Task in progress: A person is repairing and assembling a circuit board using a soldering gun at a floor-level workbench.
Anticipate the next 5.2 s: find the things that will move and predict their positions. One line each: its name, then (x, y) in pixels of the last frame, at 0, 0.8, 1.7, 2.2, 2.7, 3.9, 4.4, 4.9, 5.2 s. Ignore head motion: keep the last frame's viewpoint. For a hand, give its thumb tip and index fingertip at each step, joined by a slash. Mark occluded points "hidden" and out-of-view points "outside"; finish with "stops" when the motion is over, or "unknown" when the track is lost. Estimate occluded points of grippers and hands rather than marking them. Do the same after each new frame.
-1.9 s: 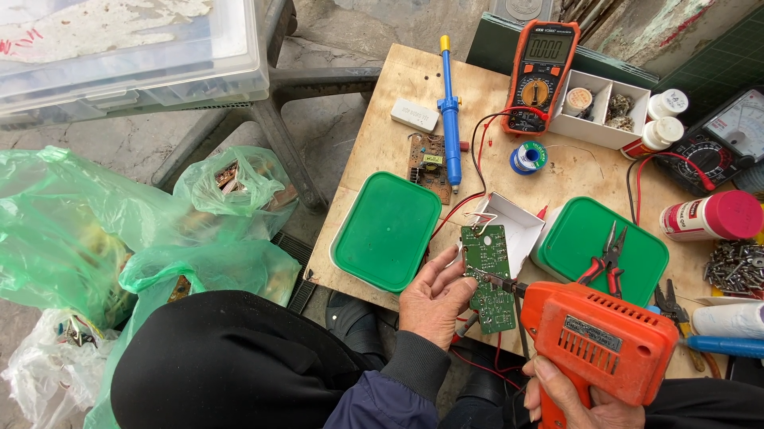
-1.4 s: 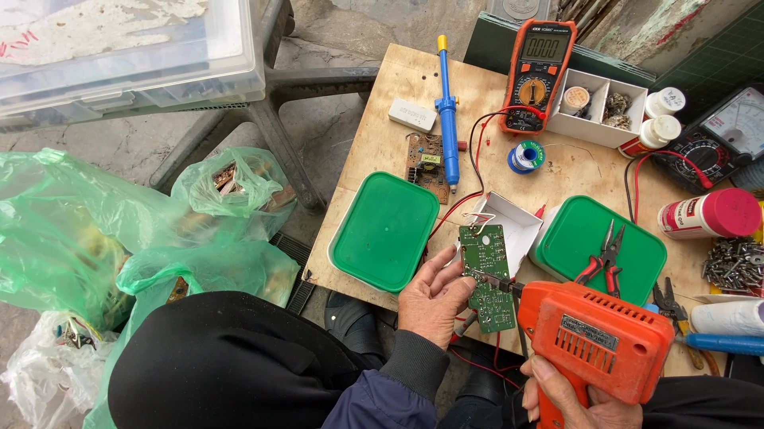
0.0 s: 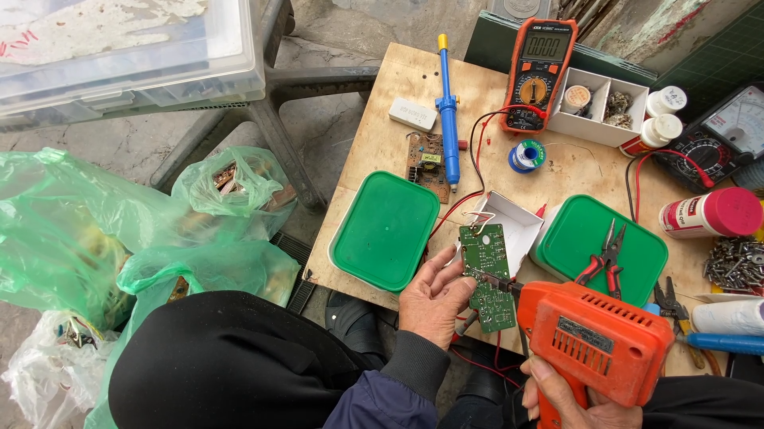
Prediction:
orange soldering gun: (593, 342) (592, 356) outside (717, 114) (735, 158) (692, 193) (693, 196) (697, 199) (700, 198)
green and brown circuit board: (487, 276) (487, 276) (500, 280) (502, 267) (513, 269) (521, 273) stops
left hand: (472, 284)/(454, 249) (471, 282)/(450, 248) (482, 281)/(463, 252) (481, 260)/(479, 253) (499, 282)/(481, 254) (505, 274)/(487, 249) (506, 276)/(488, 250) (508, 275)/(491, 250) (509, 271)/(492, 247)
right hand: (538, 354)/(528, 362) (529, 363)/(577, 311) (709, 212)/(676, 228) (667, 137)/(659, 164) (678, 172)/(659, 195) (648, 200)/(636, 216) (649, 201)/(639, 215) (651, 205)/(641, 216) (656, 205)/(642, 220)

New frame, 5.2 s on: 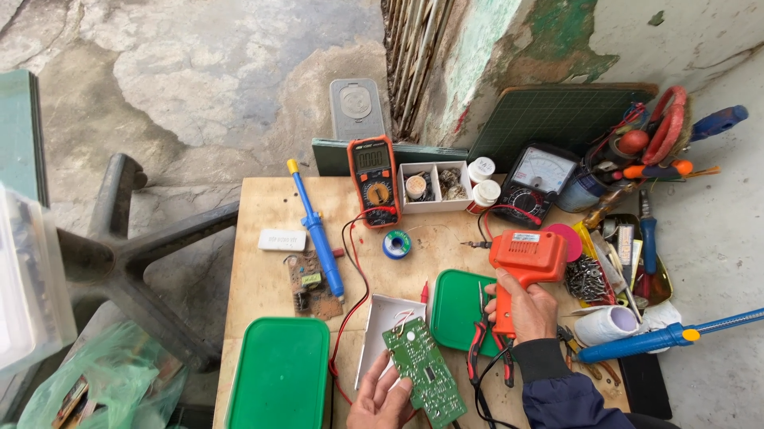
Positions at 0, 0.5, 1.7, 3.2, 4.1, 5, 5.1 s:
orange soldering gun: (525, 259) (571, 374) outside stops
green and brown circuit board: (424, 372) (419, 377) (398, 385) stops
left hand: (406, 381)/(389, 354) (399, 395)/(380, 360) (384, 404)/(368, 369) (390, 404)/(369, 368) (391, 406)/(371, 368) stops
right hand: (499, 274)/(496, 286) (528, 391)/(515, 401) outside outside outside stops

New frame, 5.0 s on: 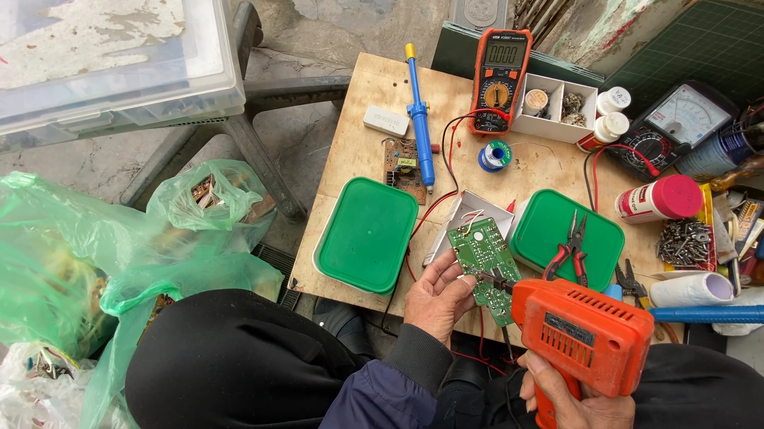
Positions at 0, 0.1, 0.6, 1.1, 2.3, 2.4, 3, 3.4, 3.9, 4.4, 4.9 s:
orange soldering gun: (580, 332) (580, 332) (580, 332) (578, 332) (615, 342) (614, 342) (605, 335) (587, 329) stops
green and brown circuit board: (485, 269) (484, 269) (484, 269) (484, 270) (495, 274) (496, 275) (498, 277) stops
right hand: (532, 348)/(532, 348) (531, 350)/(531, 351) (531, 349)/(531, 349) (531, 349)/(527, 354) (556, 348)/(547, 340) (556, 348)/(551, 338) (549, 347)/(545, 337) (538, 342)/(529, 346) (534, 342)/(524, 346) stops

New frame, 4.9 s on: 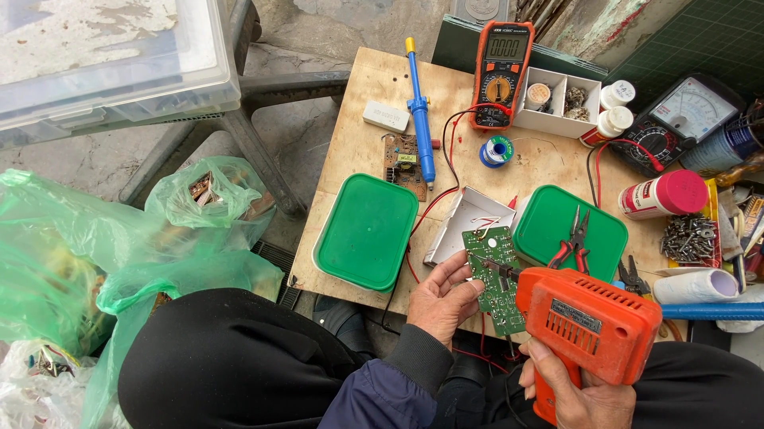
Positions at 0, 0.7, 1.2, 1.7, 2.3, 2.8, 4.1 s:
orange soldering gun: (584, 325) (585, 325) (590, 324) (587, 325) (589, 327) (604, 328) (577, 215)
right hand: (537, 340)/(524, 347) (536, 340)/(525, 347) (540, 338)/(529, 337) (538, 340)/(526, 345) (539, 341)/(528, 347) (552, 339)/(540, 336) (533, 274)/(550, 240)

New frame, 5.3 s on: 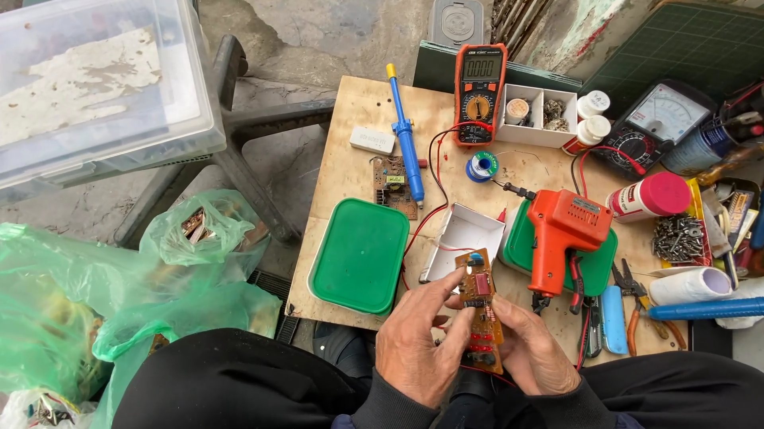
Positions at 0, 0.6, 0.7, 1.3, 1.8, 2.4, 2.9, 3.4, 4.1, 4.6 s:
left hand: (465, 310)/(464, 270) (469, 305)/(465, 279) (467, 305)/(466, 280) (466, 303)/(463, 284) (464, 304)/(463, 285) (463, 303)/(462, 285) (465, 305)/(464, 286) (467, 306)/(463, 288) (452, 299)/(458, 278) (445, 295)/(447, 287)
right hand: (498, 300)/(467, 287) (494, 299)/(456, 304) (493, 299)/(455, 301) (492, 300)/(455, 302) (491, 299)/(455, 305) (491, 299)/(453, 302) (491, 302)/(456, 305) (492, 303)/(458, 308) (469, 313)/(487, 278) (457, 322)/(500, 279)

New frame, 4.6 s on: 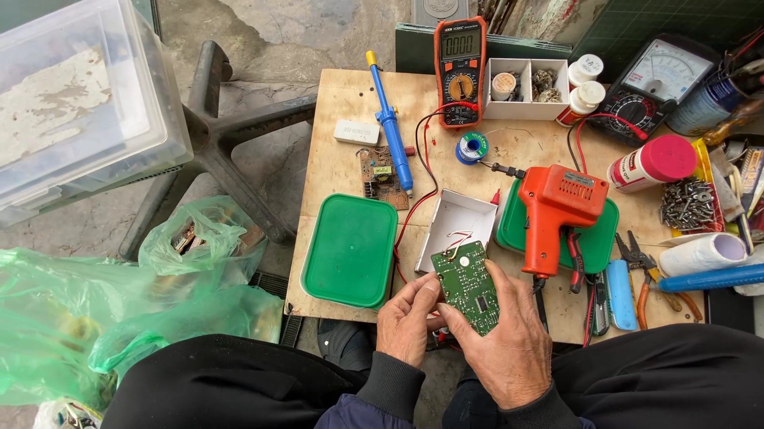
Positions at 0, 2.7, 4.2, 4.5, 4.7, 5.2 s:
green and brown circuit board: (468, 290) (354, 325) (364, 347) (363, 342) stops
thin metal file: hidden hidden hidden hidden (369, 311) (362, 326)
left hand: (433, 284)/(438, 275) (336, 308)/(336, 299) (351, 323)/(353, 316) (348, 320)/(351, 313) stops
right hand: (447, 310)/(488, 263) outside unknown

